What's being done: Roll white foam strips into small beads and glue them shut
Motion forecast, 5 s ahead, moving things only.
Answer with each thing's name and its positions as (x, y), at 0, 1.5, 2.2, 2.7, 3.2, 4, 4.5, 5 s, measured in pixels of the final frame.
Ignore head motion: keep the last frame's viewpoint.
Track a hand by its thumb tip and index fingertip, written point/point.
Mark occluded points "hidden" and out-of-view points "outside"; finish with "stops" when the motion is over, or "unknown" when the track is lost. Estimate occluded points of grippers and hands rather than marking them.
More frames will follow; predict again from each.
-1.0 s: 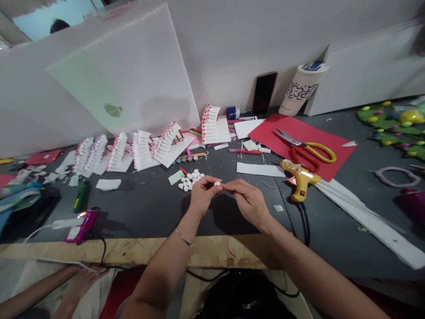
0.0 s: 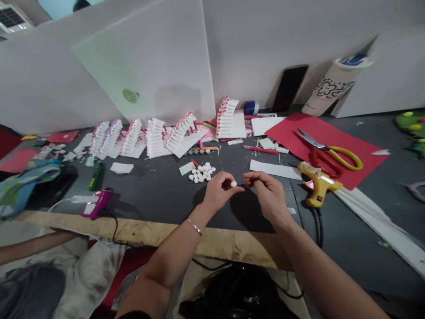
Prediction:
small white foam bead: (234, 184) (223, 185) (216, 181) hidden hidden hidden hidden hidden
white foam strip: (275, 169) (275, 169) (275, 169) (275, 169) (275, 169) (249, 181) (198, 207) (189, 214)
left hand: (246, 188)/(233, 185) (227, 190)/(225, 181) (223, 185)/(220, 179) (202, 184)/(206, 171) (142, 169)/(156, 158) (244, 198)/(238, 177) (183, 210)/(188, 223) (177, 218)/(181, 231)
right hand: (253, 183)/(243, 178) (235, 188)/(231, 183) (235, 185)/(233, 183) (243, 180)/(236, 174) (319, 131)/(288, 156) (255, 182)/(253, 183) (247, 197)/(241, 182) (241, 170)/(240, 180)

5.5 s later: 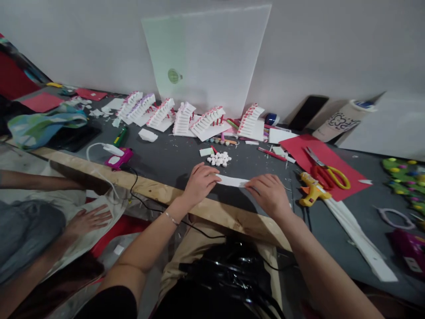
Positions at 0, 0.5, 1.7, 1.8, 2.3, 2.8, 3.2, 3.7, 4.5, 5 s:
white foam strip: (232, 182) (233, 195) (231, 193) (232, 193) (229, 193) (230, 194) (230, 189) (229, 193) (234, 189) (229, 191)
left hand: (215, 180)/(219, 183) (215, 191)/(215, 193) (210, 188)/(211, 191) (210, 188)/(210, 192) (209, 192)/(209, 194) (214, 189)/(215, 190) (214, 186)/(215, 187) (210, 191)/(213, 192) (222, 183)/(222, 187) (217, 185)/(217, 187)
right hand: (248, 186)/(245, 189) (250, 195)/(248, 198) (252, 197)/(246, 198) (253, 199)/(245, 199) (253, 204)/(243, 200) (245, 194)/(243, 196) (247, 196)/(242, 196) (249, 201)/(243, 201) (245, 190)/(244, 195) (244, 192)/(243, 195)

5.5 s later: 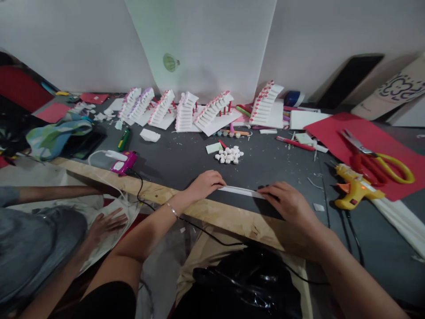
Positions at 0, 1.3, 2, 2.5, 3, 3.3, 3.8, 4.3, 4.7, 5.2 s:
right hand: (264, 193)/(258, 195) (260, 189)/(264, 197) (261, 197)/(259, 197) (263, 195)/(262, 198) (264, 198)/(254, 196) (267, 202)/(252, 196) (273, 206)/(253, 198) (278, 214)/(257, 198) (266, 210)/(258, 199) (262, 197)/(262, 200)

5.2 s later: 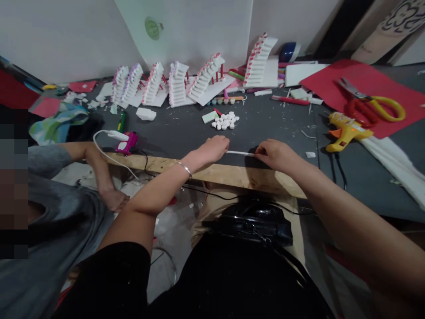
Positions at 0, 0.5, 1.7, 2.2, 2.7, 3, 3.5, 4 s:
white foam strip: (241, 153) (242, 141) (257, 112) (251, 116) (263, 111) (266, 109) (253, 113) (247, 118)
left hand: (225, 150)/(225, 153) (222, 145)/(228, 140) (240, 125)/(244, 126) (238, 127)/(240, 130) (237, 132)/(241, 137) (228, 141)/(232, 144) (234, 142)/(236, 138) (234, 149)/(238, 151)
right hand: (256, 155)/(256, 158) (258, 142)/(253, 143) (244, 120)/(243, 124) (258, 110)/(252, 114) (253, 114)/(251, 121) (259, 108)/(257, 116) (248, 111)/(246, 124) (239, 120)/(240, 129)

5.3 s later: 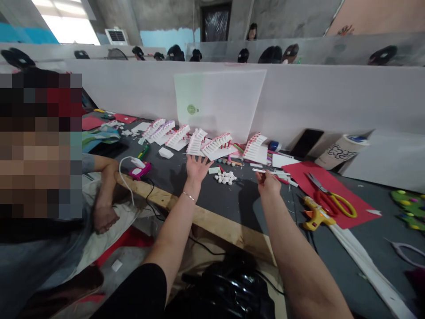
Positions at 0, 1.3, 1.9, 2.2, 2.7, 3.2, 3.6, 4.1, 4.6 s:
white foam strip: (268, 173) (257, 181) (264, 176) (262, 176) (264, 174) (263, 176) (254, 182) (255, 179) (262, 181)
left hand: (184, 155)/(191, 152) (189, 159)/(196, 162) (248, 186)/(249, 188) (244, 183)/(250, 183) (249, 186)/(249, 188) (249, 187)/(244, 185) (246, 185)/(241, 183) (242, 179)/(238, 178) (218, 158)/(219, 161)
right hand: (267, 166)/(265, 166) (249, 177)/(252, 183) (259, 174)/(259, 181) (260, 174)/(259, 180) (259, 173)/(258, 180) (259, 174)/(257, 179) (248, 180)/(246, 181) (248, 179)/(247, 179) (258, 175)/(259, 182)

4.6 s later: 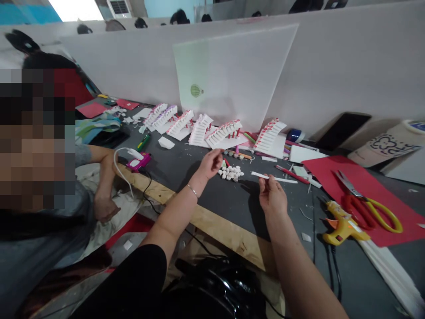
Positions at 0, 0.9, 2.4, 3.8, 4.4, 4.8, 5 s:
left hand: (221, 150)/(222, 154) (251, 178)/(247, 178) (252, 175)/(248, 174) (246, 176)/(247, 177) (250, 176)/(250, 177) (248, 178)/(251, 180) (249, 178)/(253, 179)
right hand: (269, 172)/(269, 179) (263, 175)/(260, 177) (257, 178)/(255, 178) (249, 177)/(249, 179) (250, 177)/(250, 179) stops

